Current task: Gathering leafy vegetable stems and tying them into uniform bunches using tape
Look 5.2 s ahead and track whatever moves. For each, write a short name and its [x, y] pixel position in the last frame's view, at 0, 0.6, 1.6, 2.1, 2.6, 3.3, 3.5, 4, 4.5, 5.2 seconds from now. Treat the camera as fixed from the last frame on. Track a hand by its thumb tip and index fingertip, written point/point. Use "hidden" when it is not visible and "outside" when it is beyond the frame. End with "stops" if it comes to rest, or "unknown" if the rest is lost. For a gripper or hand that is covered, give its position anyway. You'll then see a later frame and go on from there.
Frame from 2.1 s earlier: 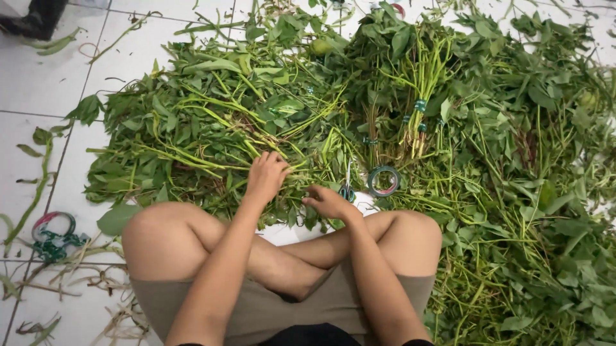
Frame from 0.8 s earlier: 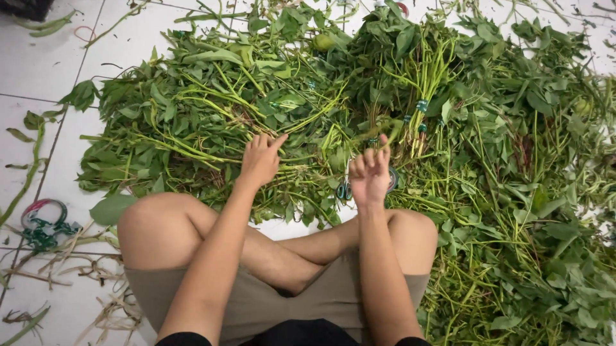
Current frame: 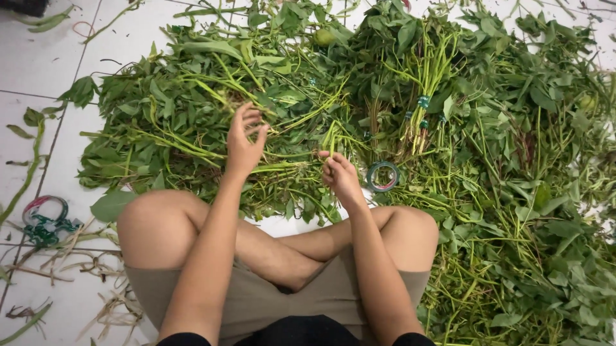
bunch of green vegetable stems: [333, 147] [333, 145] [333, 148] [327, 145] [339, 144] [323, 142] [328, 138] [343, 141] [347, 147] [374, 145]
left hand: [264, 125]/[252, 105] [258, 149]/[246, 139] [327, 189]/[320, 189] [289, 172]/[281, 163] [266, 129]/[275, 130] [302, 164]/[307, 166] [285, 149]/[289, 146] [300, 151]/[293, 138] [311, 144]/[298, 134] [308, 142]/[297, 140]
right hand: [329, 158]/[321, 152] [329, 158]/[321, 149] [332, 154]/[322, 156] [325, 160]/[315, 158] [335, 155]/[329, 154] [321, 157]/[317, 162] [327, 143]/[319, 146] [345, 143]/[339, 151] [350, 145]/[344, 153] [380, 145]/[372, 148]

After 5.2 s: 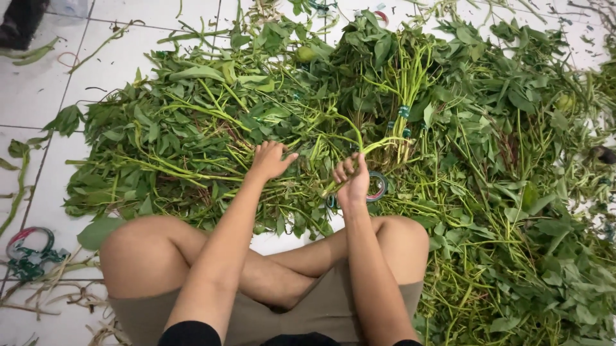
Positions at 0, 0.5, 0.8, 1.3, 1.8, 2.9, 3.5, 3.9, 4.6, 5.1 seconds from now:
bunch of green vegetable stems: [359, 154] [366, 156] [312, 156] [314, 157] [314, 160] [326, 159] [322, 158] [321, 158] [312, 160] [295, 161]
left hand: [295, 154]/[284, 153] [250, 124]/[252, 120] [305, 190]/[306, 190] [216, 186]/[219, 171] [206, 150]/[211, 152] [253, 184]/[250, 177] [230, 156]/[234, 153] [210, 142]/[215, 137] [276, 186]/[287, 163] [280, 188]/[287, 168]
right hand: [365, 153]/[357, 156] [371, 153]/[360, 158] [310, 155]/[305, 166] [305, 166]/[305, 171] [305, 169]/[307, 171] [325, 161]/[327, 170] [320, 161]/[320, 165] [318, 162]/[315, 164] [305, 164]/[304, 171] [281, 179]/[287, 178]

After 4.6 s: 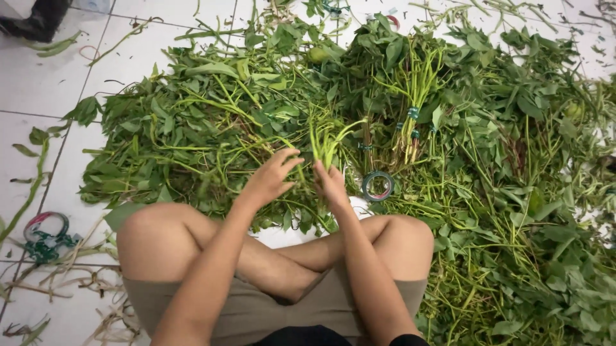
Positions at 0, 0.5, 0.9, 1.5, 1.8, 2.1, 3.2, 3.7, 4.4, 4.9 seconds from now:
bunch of green vegetable stems: [324, 159] [309, 158] [324, 155] [298, 168] [302, 167] [317, 153] [333, 153] [346, 147] [331, 152] [339, 144]
left hand: [289, 183]/[301, 160] [294, 184]/[301, 165] [285, 179]/[280, 179] [277, 158]/[275, 160] [272, 153]/[273, 139] [269, 145]/[265, 140] [265, 173]/[264, 150] [237, 149]/[227, 131] [219, 115]/[221, 110] [280, 142]/[287, 141]
right hand: [318, 162]/[316, 169] [295, 176]/[300, 175] [309, 166]/[314, 167] [289, 189]/[291, 181] [284, 190]/[294, 184] [297, 165]/[302, 162] [326, 158]/[325, 158] [341, 152]/[339, 152] [322, 158]/[322, 161] [336, 148]/[331, 155]

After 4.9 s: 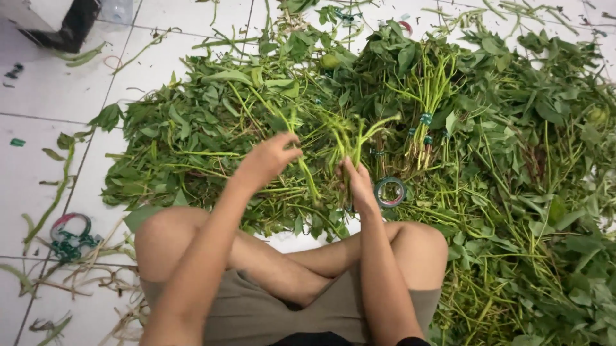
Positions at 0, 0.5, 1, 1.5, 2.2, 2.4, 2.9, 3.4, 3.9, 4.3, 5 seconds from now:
bunch of green vegetable stems: [349, 154] [314, 168] [316, 170] [325, 162] [313, 168] [305, 174] [307, 176] [293, 166] [287, 165] [290, 166] [285, 158]
green tape roll: [390, 192] [390, 192] [390, 192] [390, 192] [390, 192] [390, 192] [394, 192] [331, 183] [311, 186] [317, 187] [314, 191]
left hand: [290, 152]/[297, 150] [293, 171]/[301, 168] [293, 169]/[296, 142] [320, 196]/[310, 184] [314, 200]/[310, 186] [308, 195]/[309, 196] [311, 188]/[314, 192] [290, 178]/[279, 157] [312, 184]/[307, 180] [310, 183]/[310, 184] [292, 166]/[287, 151]
right hand: [346, 157]/[341, 164] [303, 182]/[305, 184] [304, 175]/[305, 190] [316, 169]/[308, 169] [307, 182]/[306, 170] [333, 173]/[330, 180] [380, 187]/[380, 197] [341, 182]/[334, 181] [321, 192]/[318, 191] [312, 191]/[318, 182] [313, 187]/[312, 185]

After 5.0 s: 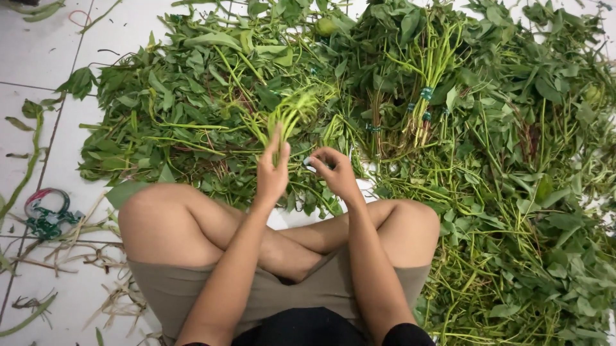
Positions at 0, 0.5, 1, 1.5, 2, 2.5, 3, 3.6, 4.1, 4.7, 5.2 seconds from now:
bunch of green vegetable stems: [282, 130] [293, 143] [306, 145] [303, 144] [301, 143] [299, 142] [296, 141] [294, 142] [305, 146] [303, 147] [306, 121]
green tape roll: [312, 164] [314, 169] [317, 168] [316, 166] [314, 168] [307, 167] [303, 165] [293, 162] [285, 152] [278, 154] [276, 143]
left hand: [290, 138]/[283, 122] [283, 145]/[276, 143] [300, 157]/[295, 140] [296, 158]/[295, 150] [292, 156]/[291, 156] [290, 155]/[292, 163] [287, 155]/[287, 158] [284, 150]/[281, 156] [293, 154]/[279, 154] [296, 163]/[290, 163] [292, 164]/[284, 166]
right hand: [309, 161]/[309, 158] [297, 169]/[298, 167] [302, 165]/[303, 168] [302, 165]/[304, 166] [297, 162]/[302, 163] [297, 168]/[305, 165] [303, 173]/[306, 159] [299, 173]/[298, 164] [299, 167]/[298, 159] [307, 151]/[311, 144] [281, 140]/[280, 122]

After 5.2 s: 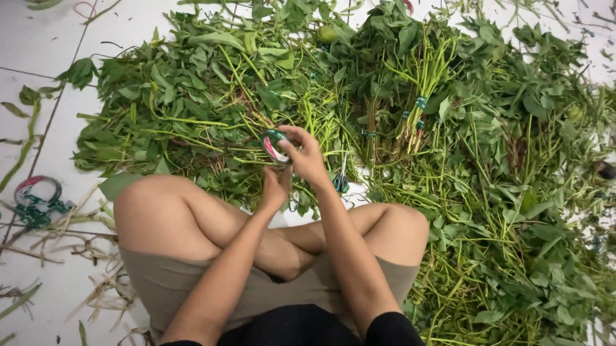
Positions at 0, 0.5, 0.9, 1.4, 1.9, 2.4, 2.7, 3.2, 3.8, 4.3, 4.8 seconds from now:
bunch of green vegetable stems: [303, 127] [298, 138] [295, 140] [279, 137] [294, 144] [301, 148] [302, 148] [303, 148] [310, 151] [311, 150] [301, 143]
green tape roll: [276, 146] [294, 158] [297, 162] [309, 172] [300, 178] [302, 185] [296, 187] [291, 180] [292, 182] [294, 180] [303, 178]
scissors with teal handles: [341, 177] [341, 177] [341, 177] [341, 177] [341, 177] [341, 178] [345, 176] [345, 196] [321, 183] [321, 182] [335, 181]
left hand: [287, 167]/[279, 170] [279, 163]/[285, 168] [279, 151]/[282, 164] [265, 143]/[271, 157] [293, 158]/[281, 160] [298, 163]/[286, 163] [298, 161]/[287, 163] [300, 158]/[289, 158] [305, 160]/[295, 158] [305, 161]/[294, 160] [293, 148]/[284, 139]
right hand: [279, 143]/[279, 126] [307, 157]/[299, 145] [313, 163]/[301, 154] [314, 172]/[305, 165] [310, 185]/[307, 184] [336, 180]/[350, 188] [342, 182]/[351, 193] [348, 210]/[354, 199] [320, 196]/[330, 185] [322, 194]/[332, 186] [335, 191]/[343, 186]

